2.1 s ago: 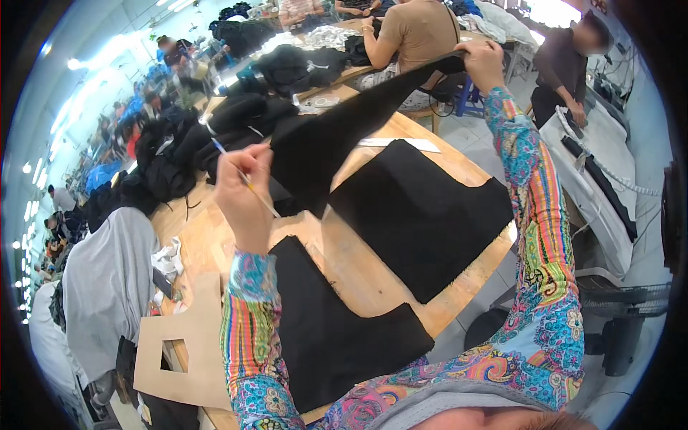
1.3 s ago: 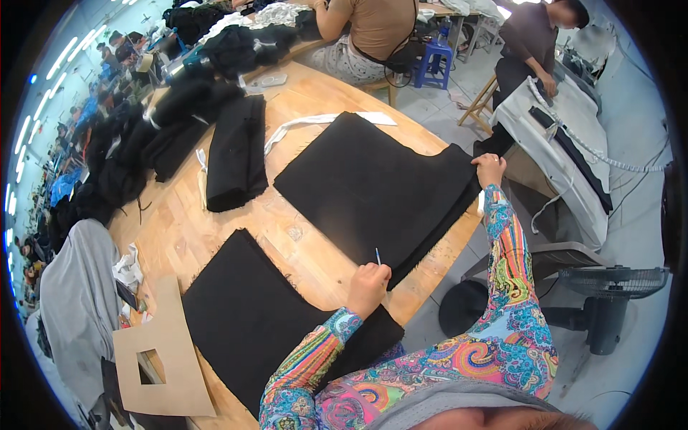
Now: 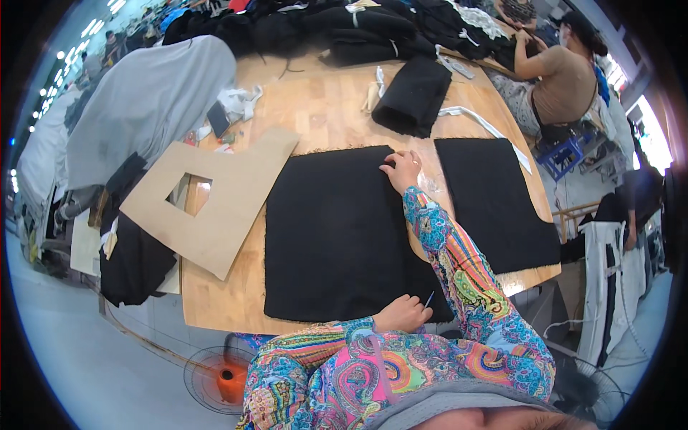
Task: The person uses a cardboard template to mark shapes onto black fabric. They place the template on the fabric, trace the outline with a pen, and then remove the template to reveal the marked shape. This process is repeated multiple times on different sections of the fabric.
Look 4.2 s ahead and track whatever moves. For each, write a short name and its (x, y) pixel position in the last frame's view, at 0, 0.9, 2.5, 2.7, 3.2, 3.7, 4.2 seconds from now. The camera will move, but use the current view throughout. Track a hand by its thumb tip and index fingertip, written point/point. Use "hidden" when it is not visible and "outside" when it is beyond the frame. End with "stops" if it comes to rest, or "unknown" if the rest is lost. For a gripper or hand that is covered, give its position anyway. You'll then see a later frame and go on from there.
cardboard template with pocket cutout: (206, 200) (206, 200) (162, 154) (150, 125) (329, 189) (357, 237) (354, 241)
thin marking pen with blue end: (428, 302) (432, 289) (154, 243) (142, 262) (223, 267) (285, 272) (292, 268)
left hand: (419, 320)/(422, 314) (430, 317)/(427, 310) (154, 219)/(145, 214) (135, 231)/(124, 230) (235, 245)/(229, 244) (289, 261)/(288, 257) (297, 259)/(297, 255)
right hand: (381, 167)/(387, 160) (393, 164)/(397, 163) (372, 153)/(385, 124) (393, 135)/(405, 105) (468, 104)/(485, 76) (359, 207)/(348, 171) (304, 195)/(306, 168)

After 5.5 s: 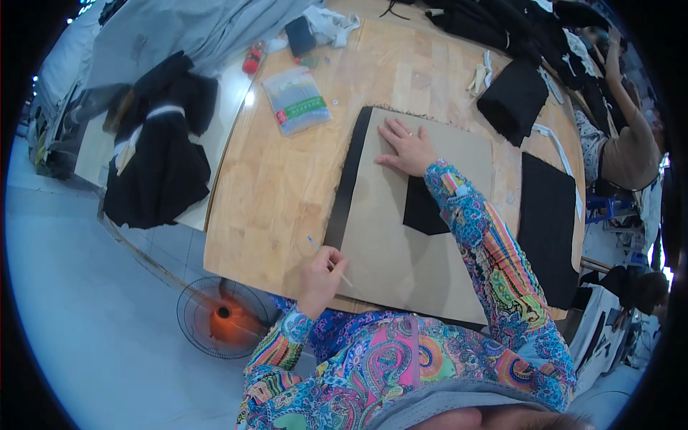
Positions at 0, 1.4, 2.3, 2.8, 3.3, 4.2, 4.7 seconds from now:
thin marking pen with blue end: (330, 261) (317, 267) (366, 189) (359, 172) (419, 167) (424, 172) (372, 159)
left hand: (344, 260)/(338, 258) (335, 273)/(325, 267) (374, 212)/(371, 189) (367, 208)/(364, 191) (437, 168)/(435, 167) (436, 174)/(432, 171) (388, 164)/(385, 160)
right hand: (376, 163)/(381, 127) (378, 175)/(380, 126) (378, 169)/(379, 126) (454, 226)/(458, 191) (446, 224)/(451, 188) (449, 205)/(447, 187) (446, 224)/(448, 186)

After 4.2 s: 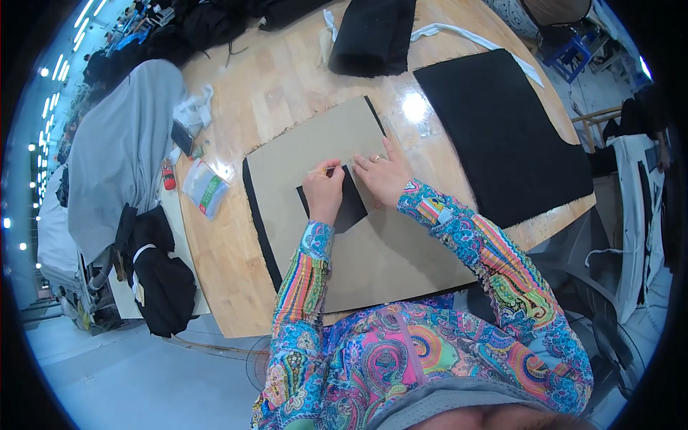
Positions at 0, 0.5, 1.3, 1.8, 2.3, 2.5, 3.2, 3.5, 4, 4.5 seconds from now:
thin marking pen with blue end: (326, 172) (278, 193) (279, 195) (284, 193) (284, 194) (285, 193) (293, 211) (303, 239) (325, 240) (331, 239)
left hand: (336, 166)/(335, 164) (293, 187)/(292, 185) (292, 188)/(292, 187) (295, 187)/(295, 187) (295, 188)/(294, 187) (295, 188)/(294, 187) (302, 206)/(301, 204) (311, 233)/(311, 229) (329, 238)/(330, 233) (340, 235)/(339, 230)
right hand: (372, 181)/(360, 167) (385, 200)/(361, 165) stops

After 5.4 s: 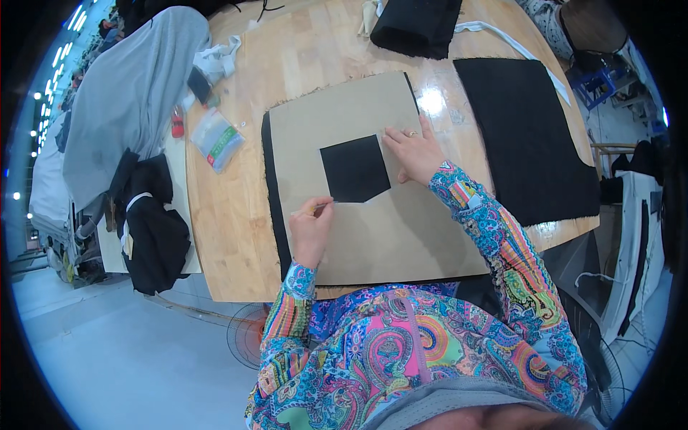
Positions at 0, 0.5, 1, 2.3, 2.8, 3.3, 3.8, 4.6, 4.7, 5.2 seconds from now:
cardboard template with pocket cutout: (364, 186) (360, 186) (360, 186) (357, 188) (357, 189) (355, 186) (362, 184) (191, 171) (181, 187) (202, 209)
thin marking pen with blue end: (316, 209) (372, 194) (355, 203) (357, 141) (365, 159) (375, 194) (282, 227) (170, 269) (175, 274) (319, 262)
left hand: (331, 203)/(331, 200) (382, 193)/(381, 189) (366, 200)/(365, 196) (367, 137)/(365, 134) (374, 155)/(373, 150) (383, 194)/(383, 188) (286, 214)/(279, 211) (178, 257)/(177, 265) (176, 261)/(177, 268) (318, 278)/(316, 272)
right hand: (407, 177)/(389, 138) (405, 178)/(387, 138) (406, 177)/(387, 138) (404, 176)/(386, 140) (403, 177)/(385, 140) (402, 178)/(384, 139) (402, 179)/(388, 141) (439, 190)/(450, 171) (435, 202)/(444, 185) (405, 280)/(401, 256)

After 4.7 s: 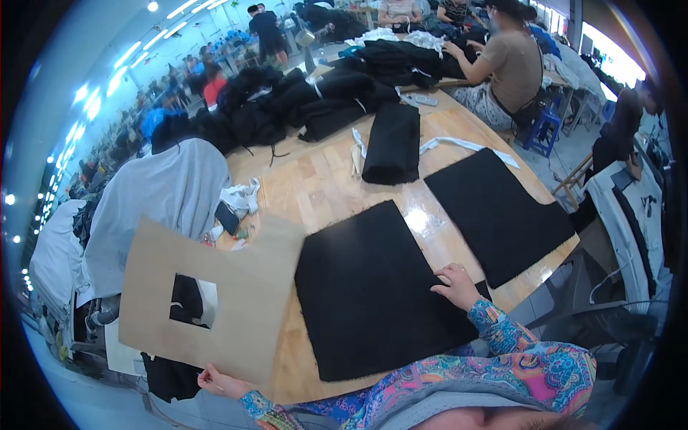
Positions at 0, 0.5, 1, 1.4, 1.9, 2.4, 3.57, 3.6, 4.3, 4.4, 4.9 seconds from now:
cardboard template with pocket cutout: (213, 303) (240, 325) stops
thin marking pen with blue end: (206, 376) (350, 358) (343, 359) (333, 348) (295, 277) (393, 114) (489, 280) (489, 279) (448, 332) stops
black fabric panel: (371, 296) (371, 296) (380, 288) (383, 281) (502, 226) (457, 120) (494, 213) (493, 213) (499, 212) stops
left hand: (208, 365)/(209, 372) (351, 372)/(348, 366) (356, 368)/(350, 365) (337, 349)/(336, 345) (334, 248)/(322, 255) (412, 107)/(407, 109) (489, 282)/(491, 280) (489, 283)/(491, 280) (449, 344)/(450, 339) (449, 342)/(449, 337) (453, 333)/(448, 329)
right hand: (434, 290)/(438, 274) (427, 357)/(419, 339) (425, 359)/(415, 337) (444, 321)/(432, 311) (576, 180)/(580, 165) (545, 88)/(537, 76) (566, 231)/(561, 226) (566, 231)/(562, 226) (439, 219)/(436, 209) (415, 226)/(412, 217) (384, 216)/(387, 209)

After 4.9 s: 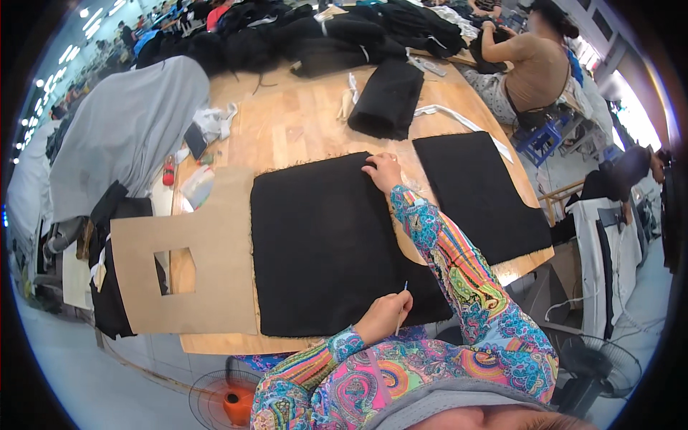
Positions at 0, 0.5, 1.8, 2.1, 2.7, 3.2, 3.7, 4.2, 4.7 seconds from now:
cardboard template with pocket cutout: (193, 269) (193, 269) (199, 272) (199, 268) (152, 237) (200, 182) (354, 267) (334, 252) (337, 189)
thin marking pen with blue end: (402, 303) (420, 305) (150, 326) (150, 322) hidden hidden (273, 312) (256, 297) (260, 299)
left hand: (410, 311)/(406, 305) (425, 313)/(422, 309) (165, 317)/(153, 322) (164, 320)/(149, 321) (89, 317)/(87, 314) (84, 284)/(85, 300) (278, 303)/(273, 305) (259, 289)/(258, 290) (261, 283)/(259, 285)
right hand: (363, 169)/(367, 162) (369, 162)/(373, 160) (364, 309)/(368, 274) (383, 305)/(390, 272) (392, 253)/(403, 213) (432, 124)/(467, 89) (417, 178)/(424, 168) (330, 185)/(322, 163) (392, 98)/(385, 90)

